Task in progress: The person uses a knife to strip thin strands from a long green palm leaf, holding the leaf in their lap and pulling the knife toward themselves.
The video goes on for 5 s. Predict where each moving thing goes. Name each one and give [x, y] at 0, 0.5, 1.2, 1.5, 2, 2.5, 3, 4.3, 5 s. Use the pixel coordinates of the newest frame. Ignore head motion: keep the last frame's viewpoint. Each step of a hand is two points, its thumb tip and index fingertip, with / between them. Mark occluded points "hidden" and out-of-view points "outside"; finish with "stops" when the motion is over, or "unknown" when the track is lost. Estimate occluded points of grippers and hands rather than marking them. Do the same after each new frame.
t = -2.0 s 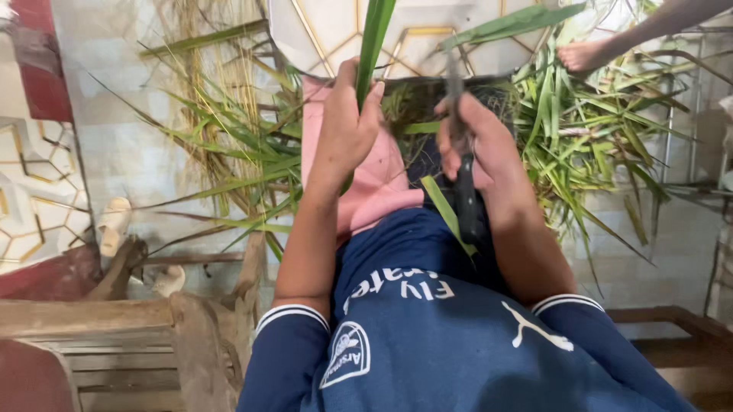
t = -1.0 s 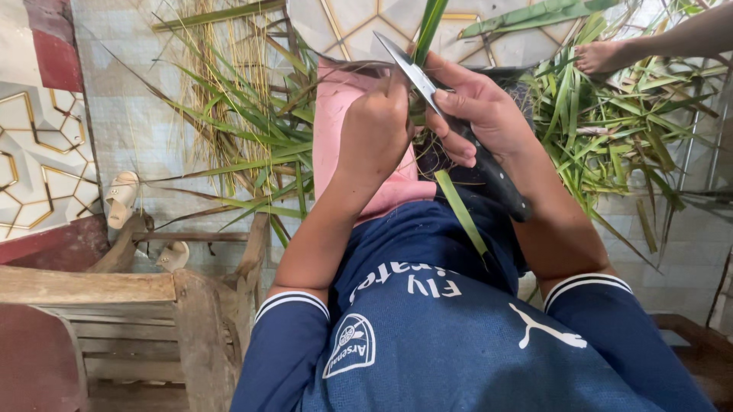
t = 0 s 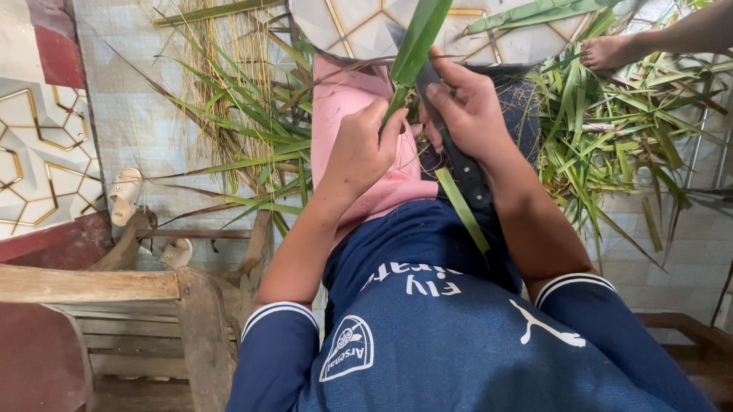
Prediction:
black-handled knife: [442, 124] [465, 108] [463, 134] [512, 108] [477, 112] [489, 105] [506, 107] [484, 128] [477, 136]
long green palm leaf: [415, 51] [443, 59] [452, 62] [458, 64] [468, 79] [459, 90] [433, 119] [410, 124] [417, 124]
left hand: [402, 112]/[385, 130] [395, 146]/[395, 129] [385, 160]/[390, 137] [369, 165]/[378, 146] [381, 146]/[391, 139] [372, 149]/[374, 140] [387, 177]/[376, 141] [369, 166]/[376, 125] [342, 160]/[339, 162]
right hand: [425, 89]/[419, 48] [441, 77]/[435, 42] [446, 104]/[437, 94] [502, 58]/[502, 27] [468, 79]/[463, 67] [484, 65]/[480, 49] [509, 61]/[507, 54] [485, 97]/[483, 74] [475, 113]/[469, 91]

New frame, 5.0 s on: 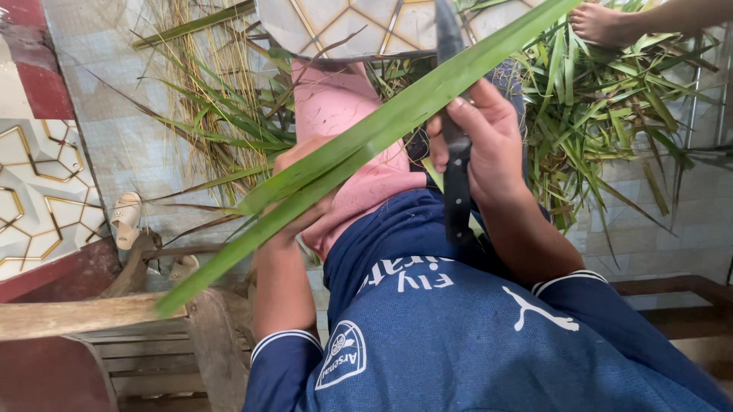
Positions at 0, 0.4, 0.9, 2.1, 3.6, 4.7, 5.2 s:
black-handled knife: [456, 126] [462, 126] [460, 128] [494, 117] [430, 145] [543, 113] [506, 83]
long green palm leaf: [395, 120] [395, 118] [403, 114] [405, 92] [385, 156] [334, 106] [435, 96]
left hand: [326, 164]/[323, 167] [331, 171]/[325, 171] [348, 179]/[344, 161] [264, 161]/[270, 164] [385, 165]/[385, 155] [329, 122]/[328, 114] [404, 133]/[408, 117]
right hand: [451, 103]/[442, 82] [456, 103]/[450, 73] [456, 105]/[450, 86] [496, 79]/[507, 63] [409, 155]/[404, 141] [554, 57]/[538, 32] [498, 28]/[482, 37]

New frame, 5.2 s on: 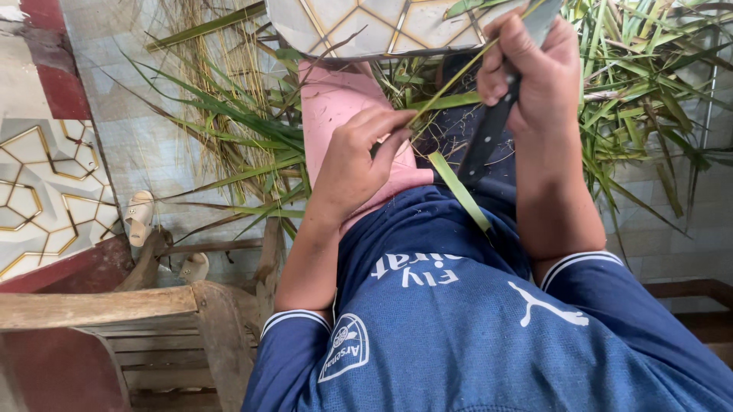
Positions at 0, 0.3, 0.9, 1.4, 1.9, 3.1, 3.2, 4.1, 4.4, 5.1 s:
black-handled knife: [512, 78] [507, 72] [482, 70] [475, 108] [448, 141] [476, 117] [495, 109] [472, 120] [482, 114] [440, 141]
long green palm leaf: [441, 92] [435, 87] [421, 118] [385, 90] [418, 100] [418, 121] [417, 117] [438, 102] [423, 104] [420, 112]
left hand: [410, 129]/[414, 113] [410, 119]/[406, 120] [409, 134]/[409, 83] [391, 104]/[389, 77] [403, 121]/[416, 109] [387, 164]/[397, 142] [382, 168]/[392, 148] [406, 134]/[421, 120] [375, 152]/[389, 144] [412, 103]/[421, 95]
right hand: [504, 22]/[489, 32] [510, 1]/[492, 8] [474, 12]/[462, 18] [472, 61]/[449, 21] [431, 116]/[408, 76] [468, 93]/[457, 52] [480, 83]/[469, 40] [465, 95]/[462, 48] [473, 85]/[469, 37] [433, 114]/[428, 69]

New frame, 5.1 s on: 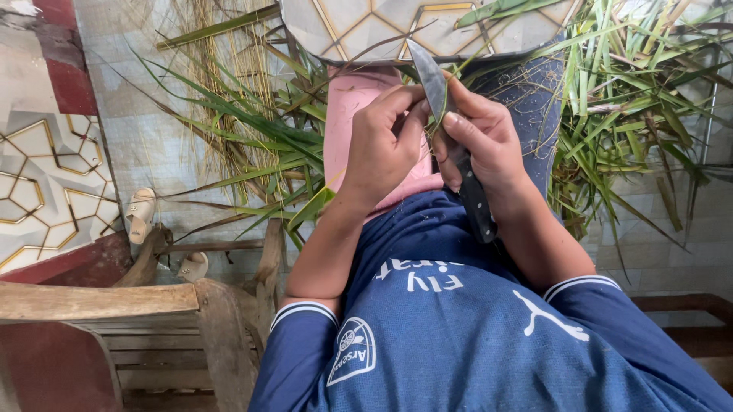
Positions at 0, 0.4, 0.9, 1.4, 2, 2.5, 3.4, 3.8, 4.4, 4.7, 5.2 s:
black-handled knife: [454, 143] [462, 134] [500, 114] [453, 153] [485, 127] [448, 160] [466, 148] [461, 160] [519, 119] [472, 150] [467, 162]
long green palm leaf: [435, 114] [434, 108] [428, 115] [436, 128] [431, 116] [431, 128] [439, 121] [442, 134] [433, 129] [435, 137] [433, 149]
left hand: [427, 105]/[437, 98] [409, 123]/[419, 113] [384, 158]/[392, 149] [419, 122]/[433, 120] [391, 156]/[402, 149] [415, 127]/[426, 131] [427, 143]/[424, 116] [422, 152]/[428, 147] [373, 176]/[380, 173] [419, 163]/[404, 118] [409, 185]/[419, 174]
right hand: [448, 117]/[444, 72] [457, 111]/[444, 67] [496, 85]/[495, 38] [446, 133]/[445, 90] [480, 103]/[485, 59] [439, 143]/[437, 99] [460, 127]/[461, 86] [456, 145]/[447, 100] [516, 100]/[520, 52] [470, 138]/[464, 107] [462, 151]/[470, 107]

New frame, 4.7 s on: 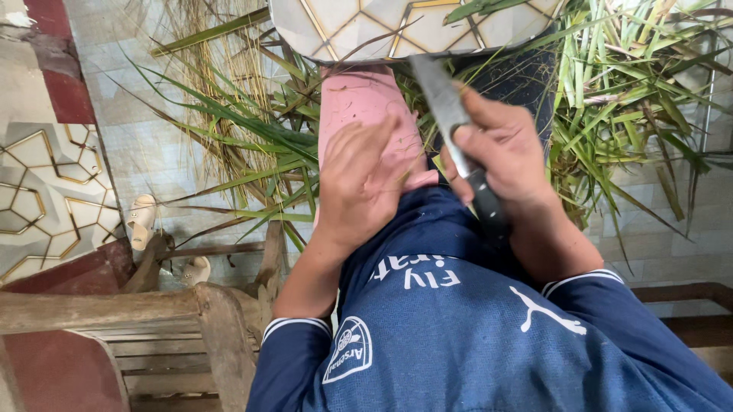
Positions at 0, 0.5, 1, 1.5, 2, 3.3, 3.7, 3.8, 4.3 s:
black-handled knife: [460, 149] [456, 160] [512, 127] [480, 148] [520, 121] hidden [679, 87] [600, 89] [491, 89]
long green palm leaf: [424, 137] [421, 149] [415, 124] [426, 162] [412, 120] [433, 106] [349, 68] [361, 77] [436, 89]
left hand: [409, 164]/[392, 119] [398, 185]/[408, 174] [339, 181]/[347, 166] [408, 191]/[394, 161] [329, 184]/[348, 170] [303, 158]/[306, 157] [318, 122]/[323, 118] [346, 106]/[350, 100] [431, 99]/[430, 94]
right hand: [458, 137]/[450, 106] [451, 150]/[455, 106] [507, 106]/[502, 69] [476, 135]/[465, 105] [518, 96]/[516, 38] unknown

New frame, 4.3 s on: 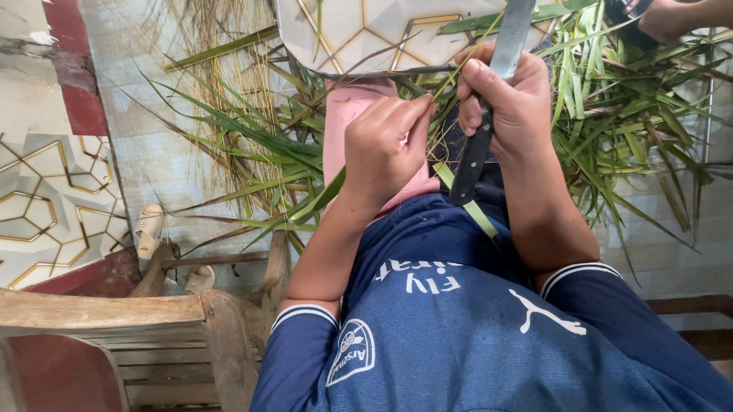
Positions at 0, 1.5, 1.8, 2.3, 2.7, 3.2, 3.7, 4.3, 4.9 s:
black-handled knife: [490, 97] [503, 114] [532, 82] [514, 109] [466, 155] [485, 154] [519, 121] [512, 119] [509, 120]
long green palm leaf: [438, 97] [441, 76] [463, 68] [441, 50] [453, 60] [464, 62] [474, 73] [466, 70] [467, 73]
left hand: [432, 107]/[431, 102] [350, 78]/[357, 77] [439, 135]/[439, 123] [422, 91]/[428, 81] [430, 97]/[438, 98] [444, 107]/[445, 109] [439, 146]/[440, 147] [431, 148]/[428, 153] [436, 134]/[440, 132]
right hand: [466, 63]/[462, 64] [511, 83]/[481, 63] [512, 40]/[505, 25] [514, 79]/[486, 42] [445, 134]/[429, 79] [461, 132]/[440, 83] [502, 93]/[503, 28] [495, 94]/[492, 31] [492, 96]/[494, 33]

